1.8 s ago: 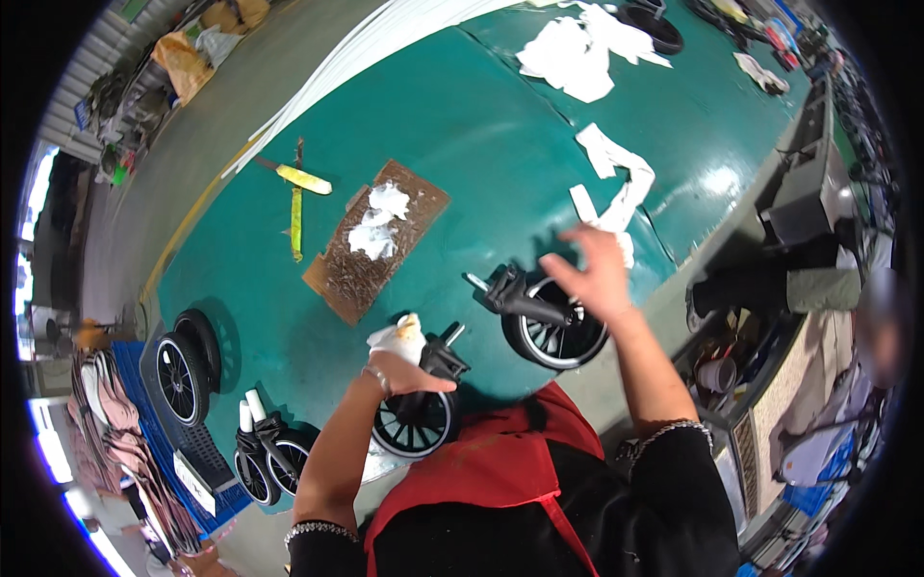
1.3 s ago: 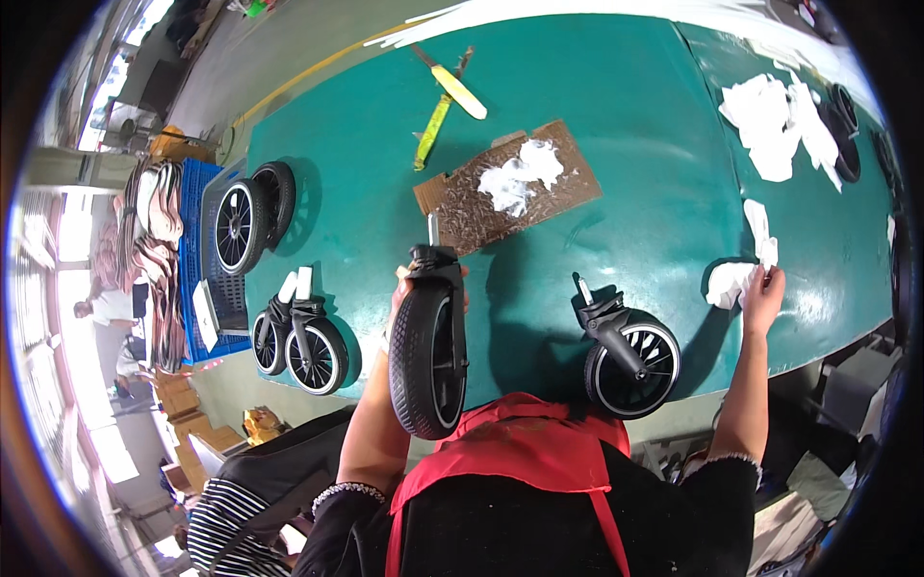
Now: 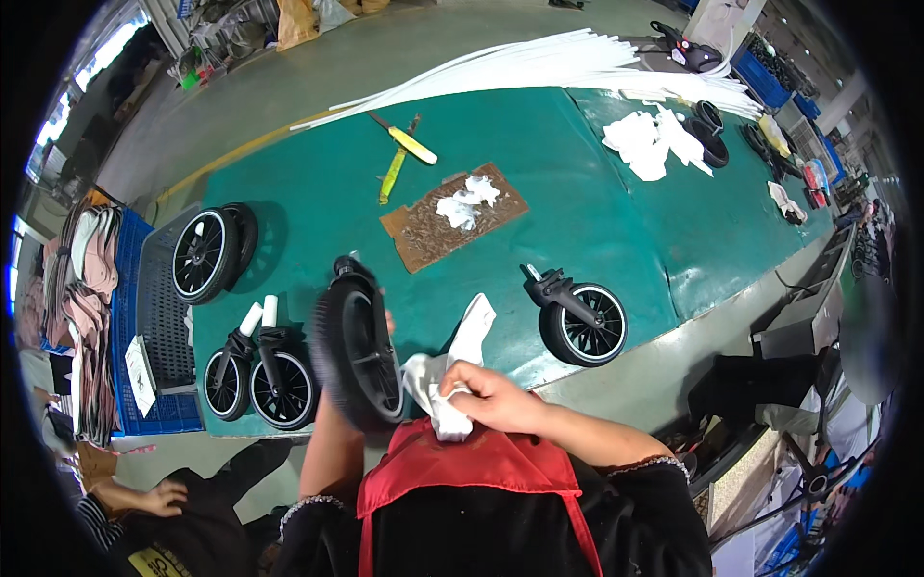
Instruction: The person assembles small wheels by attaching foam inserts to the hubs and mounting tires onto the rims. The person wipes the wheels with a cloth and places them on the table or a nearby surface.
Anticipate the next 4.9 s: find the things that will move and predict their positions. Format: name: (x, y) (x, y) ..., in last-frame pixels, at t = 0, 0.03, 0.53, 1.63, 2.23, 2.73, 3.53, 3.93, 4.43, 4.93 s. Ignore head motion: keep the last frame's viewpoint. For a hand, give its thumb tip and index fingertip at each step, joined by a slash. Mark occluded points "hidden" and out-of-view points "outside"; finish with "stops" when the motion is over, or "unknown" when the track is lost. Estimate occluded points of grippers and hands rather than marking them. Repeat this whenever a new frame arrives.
small black caster wheel with fork: (357, 346) (365, 347) (404, 351) (397, 348) (388, 370) (412, 372) (416, 369) (448, 320) (462, 342) (398, 364)
small black caster wheel with fork: (579, 317) (579, 317) (579, 317) (579, 317) (579, 313) (553, 276) (564, 254) (589, 287) (604, 315) (545, 345)
white wiping cloth: (445, 378) (449, 379) (490, 348) (597, 386) (642, 249) stops
left hand: (350, 292)/(388, 288) (346, 295)/(374, 294) (401, 313)/(374, 288) (548, 338)/(569, 309) (392, 338)/(348, 333) (408, 337)/(374, 343) (428, 333)/(401, 331) (483, 312)/(451, 265) (496, 336)/(467, 285) (416, 334)/(388, 307)
right hand: (458, 384)/(452, 379) (473, 379)/(468, 372) (498, 375)/(490, 346) (616, 385)/(619, 371) (551, 321)/(564, 278) (510, 268)/(532, 250) (520, 257)/(537, 239) (569, 293)/(546, 273) (577, 310)/(565, 286) (512, 324)/(539, 303)

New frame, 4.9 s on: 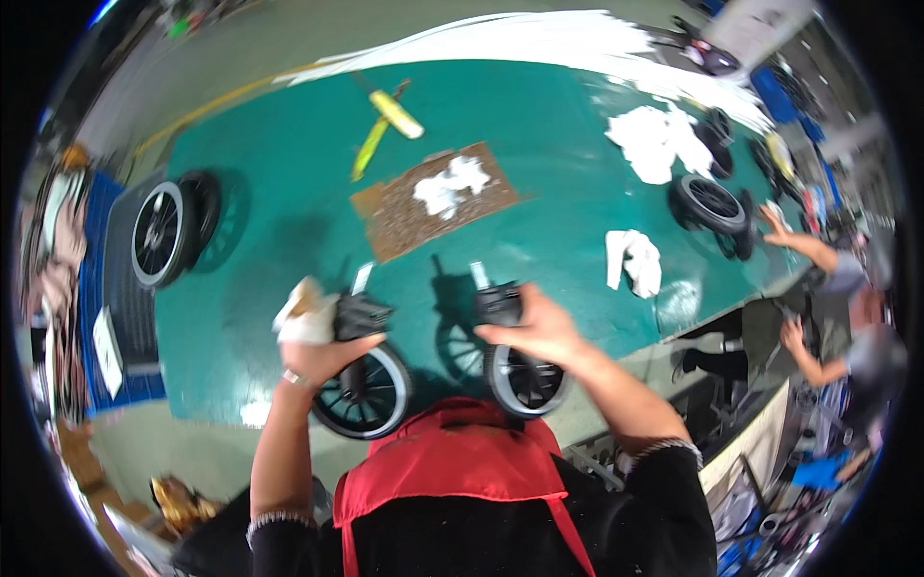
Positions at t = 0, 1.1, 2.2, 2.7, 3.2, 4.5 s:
small black caster wheel with fork: (360, 375) (288, 376) stops
small black caster wheel with fork: (520, 361) (420, 359) stops
white wiping cloth: (634, 261) (634, 261) (642, 242) (662, 321) (696, 171) (722, 278)
large black spoked wheel: (710, 203) (683, 209) (642, 276) (638, 248) (719, 244) (620, 269)
left hand: (380, 341)/(350, 308) (618, 236)/(599, 206) (611, 342)/(570, 322) (603, 292)/(596, 272) (717, 274)/(681, 240) (710, 322)/(705, 265)
right hand: (485, 334)/(516, 308) (685, 245)/(681, 243) (648, 202)/(625, 204) (647, 334)/(656, 291) (702, 201)/(710, 186) (726, 305)/(732, 297)

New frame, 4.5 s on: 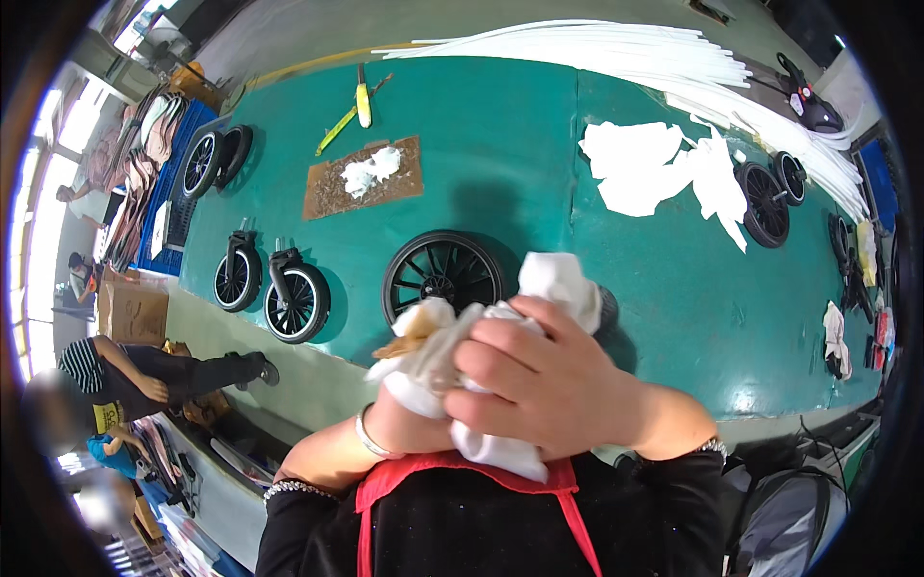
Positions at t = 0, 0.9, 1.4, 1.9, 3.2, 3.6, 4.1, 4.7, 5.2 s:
white wiping cloth: (520, 353) (402, 351) (626, 295) stops
large black spoked wheel: (445, 284) (445, 284) (445, 284) (443, 285) (356, 136) (302, 160) (322, 165) (466, 264) (579, 335)
large black spoked wheel: hidden (363, 248) (294, 167) (318, 153) (195, 252) (220, 215) (227, 203) (317, 235) (417, 270)
left hand: (486, 404)/(476, 315) (258, 320)/(278, 279) (311, 202)/(289, 188) (333, 188)/(311, 172) (189, 285)/(189, 273) (202, 241)/(205, 226) (210, 231)/(215, 216) (276, 215)/(295, 225) (376, 278)/(378, 293)
right hand: (515, 398)/(483, 382) (388, 363)/(376, 344) (548, 322)/(559, 303) (509, 312)/(540, 296) (398, 168)/(408, 137) (352, 191)/(383, 170) (345, 212)/(378, 178) (486, 307)/(514, 309) (589, 379)/(600, 387)

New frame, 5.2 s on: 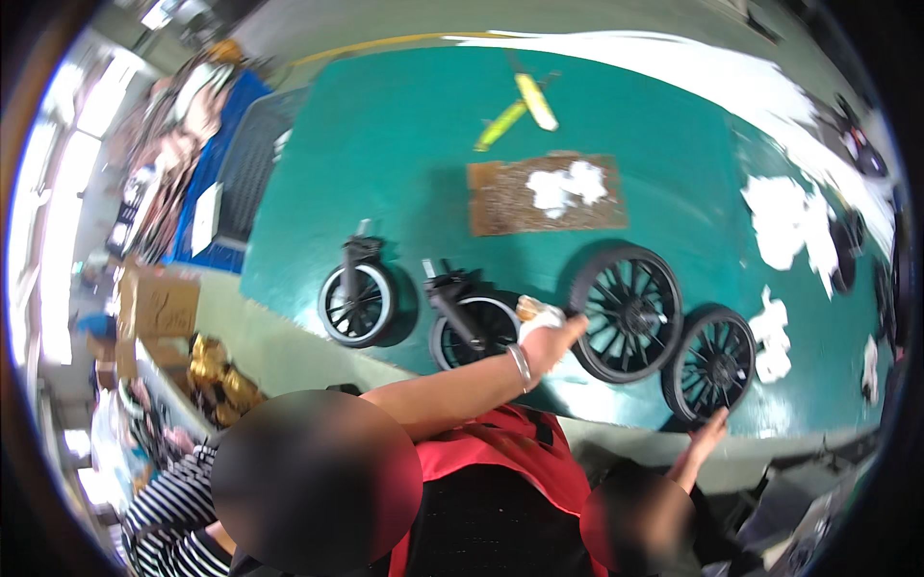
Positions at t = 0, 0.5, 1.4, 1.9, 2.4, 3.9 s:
handful of white foam inserts: hidden hidden hidden hidden (290, 181) (439, 368)
left hand: (583, 320)/(577, 334) (345, 348)/(355, 349) (276, 203)/(274, 196) (322, 177)/(321, 170) (301, 177)/(300, 182) (425, 400)/(447, 361)
right hand: (724, 409)/(720, 414) (521, 250)/(530, 230) (295, 186)/(294, 182) (329, 183)/(330, 178) (289, 178)/(293, 178) (488, 419)/(501, 388)

